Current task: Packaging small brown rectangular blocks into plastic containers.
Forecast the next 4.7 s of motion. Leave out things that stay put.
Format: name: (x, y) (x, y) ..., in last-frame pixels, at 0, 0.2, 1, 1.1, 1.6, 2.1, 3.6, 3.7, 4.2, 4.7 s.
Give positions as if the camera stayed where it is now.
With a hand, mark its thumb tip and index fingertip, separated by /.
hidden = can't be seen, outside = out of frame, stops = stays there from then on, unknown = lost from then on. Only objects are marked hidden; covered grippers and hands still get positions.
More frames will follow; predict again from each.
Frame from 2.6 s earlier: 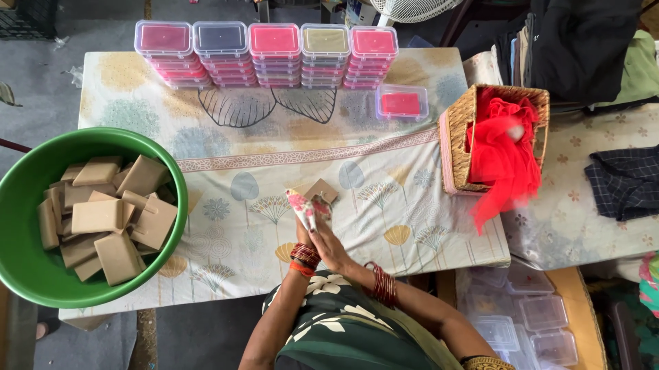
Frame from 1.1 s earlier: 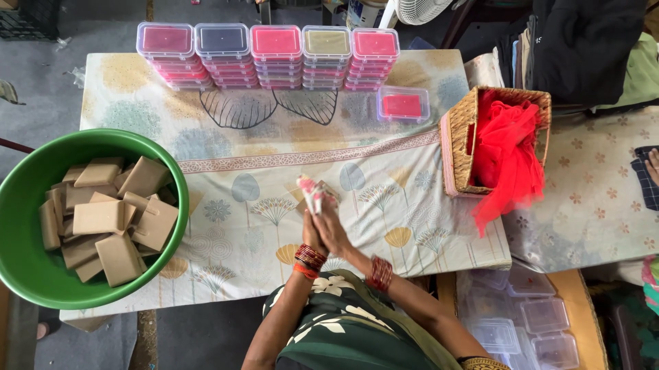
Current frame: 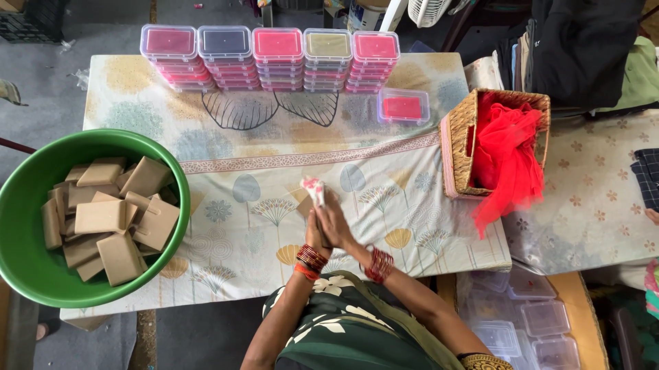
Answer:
floral cloth: (315, 190) (304, 211) (325, 187) (317, 198) (314, 190) (320, 184) (330, 189) (320, 191) (324, 189) (329, 188)
right hand: (320, 205)/(318, 187) (311, 235)/(306, 208) (329, 201)/(331, 182) (314, 216)/(313, 202) (318, 207)/(320, 188) (328, 203)/(332, 185) (332, 198)/(336, 184) (323, 211)/(325, 192) (326, 205)/(325, 189) (335, 196)/(337, 183)

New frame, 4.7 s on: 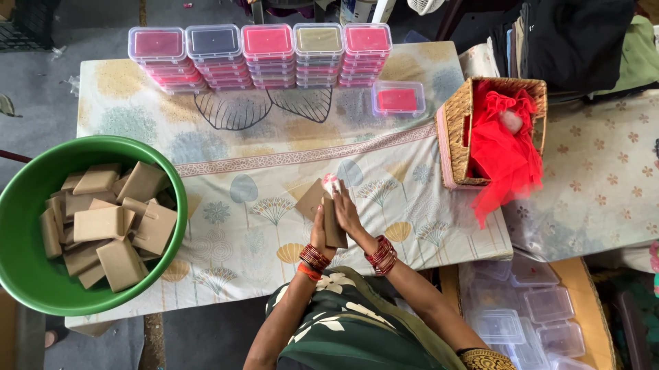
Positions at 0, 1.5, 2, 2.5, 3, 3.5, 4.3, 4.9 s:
floral cloth: (331, 184) (341, 189) (334, 191) (332, 189) (335, 193) (344, 200) (345, 179) (343, 182)
brown rectangular block: (333, 222) (315, 205) (321, 210) (328, 213) (328, 216) (331, 218) (334, 205) (331, 200)
left hand: (319, 208)/(332, 203) (316, 200)/(294, 188) (318, 206)/(311, 200) (321, 212)/(329, 201) (322, 214)/(329, 202) (325, 218)/(329, 199) (331, 214)/(325, 190) (333, 205)/(324, 182)
right hand: (336, 192)/(339, 178) (339, 212)/(331, 212) (344, 214)/(334, 201) (336, 209)/(325, 204) (336, 208)/(324, 206) (339, 213)/(328, 212) (341, 197)/(330, 207) (338, 200)/(327, 210)

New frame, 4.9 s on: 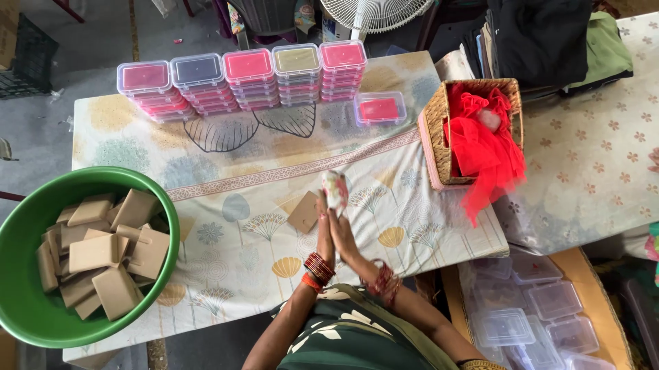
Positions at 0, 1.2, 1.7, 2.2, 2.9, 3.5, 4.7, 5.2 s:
floral cloth: (335, 191) (317, 200) (315, 205) (327, 199) (318, 201) (322, 204) stops
left hand: (325, 212)/(317, 192) (309, 213)/(315, 199) (312, 220)/(327, 217) (327, 227)/(326, 217) (315, 221)/(314, 208) (315, 220)/(313, 205) (312, 219)/(320, 207) (312, 216)/(316, 202)
right hand: (332, 208)/(323, 220) (319, 225)/(310, 232) (321, 214)/(313, 215) (334, 199)/(326, 202) (324, 211)/(315, 220) (327, 221)/(317, 229) (323, 223)/(314, 226) (321, 220)/(312, 224)

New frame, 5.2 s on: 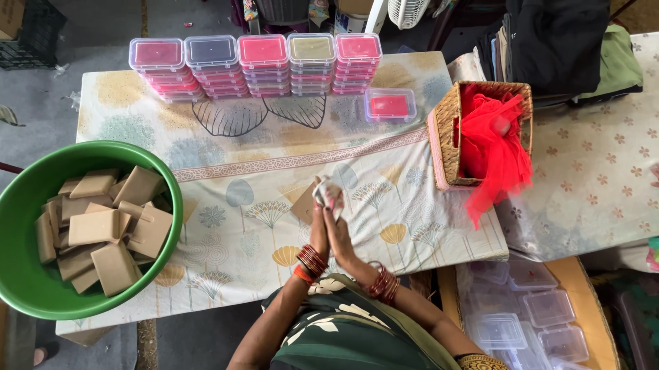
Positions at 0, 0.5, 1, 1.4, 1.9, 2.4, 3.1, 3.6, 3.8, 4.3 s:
floral cloth: (329, 196) (337, 187) (343, 177) (347, 174) (334, 186) (333, 198) (340, 179) (335, 181) (337, 179) (324, 185)
brown rectangular block: (318, 199) (333, 209) (339, 209) (341, 205) (327, 212) (320, 200) (337, 212) (333, 215) (337, 220) (326, 217)
left hand: (318, 204)/(323, 191) (326, 212)/(326, 198) (335, 215)/(333, 198) (337, 217)/(332, 196) (318, 202)/(321, 184) (314, 199)/(316, 185) (328, 211)/(331, 198) (325, 213)/(331, 199) (328, 217)/(333, 205) (314, 213)/(326, 203)
right hand: (328, 208)/(318, 212) (339, 198)/(328, 213) (346, 184)/(335, 204) (347, 189)/(346, 182) (329, 204)/(327, 193) (329, 212)/(326, 201) (339, 196)/(331, 198) (337, 197)/(338, 185) (341, 188)/(335, 200) (326, 200)/(327, 187)

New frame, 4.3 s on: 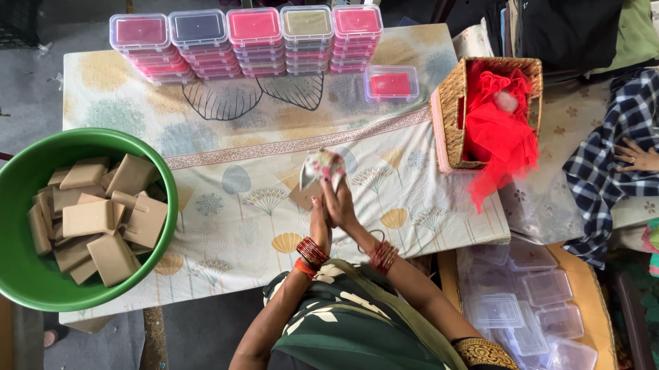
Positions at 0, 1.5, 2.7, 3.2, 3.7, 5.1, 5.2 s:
floral cloth: (322, 169) (307, 188) (318, 182) (319, 182) (319, 180) (340, 170) (351, 158)
brown rectangular block: (325, 201) hidden (310, 183) (310, 185) hidden (332, 197) (340, 193)
left hand: (313, 198)/(325, 187) (292, 197)/(303, 176) (306, 191)/(305, 172) (301, 190)/(308, 173) (308, 196)/(320, 181) (321, 191)/(326, 172) (331, 193)/(336, 178)
right hand: (324, 185)/(325, 170) (312, 208)/(319, 188) (322, 203)/(317, 189) (320, 201)/(308, 187) (323, 195)/(313, 192) (343, 173)/(333, 171) (349, 165)/(341, 168)

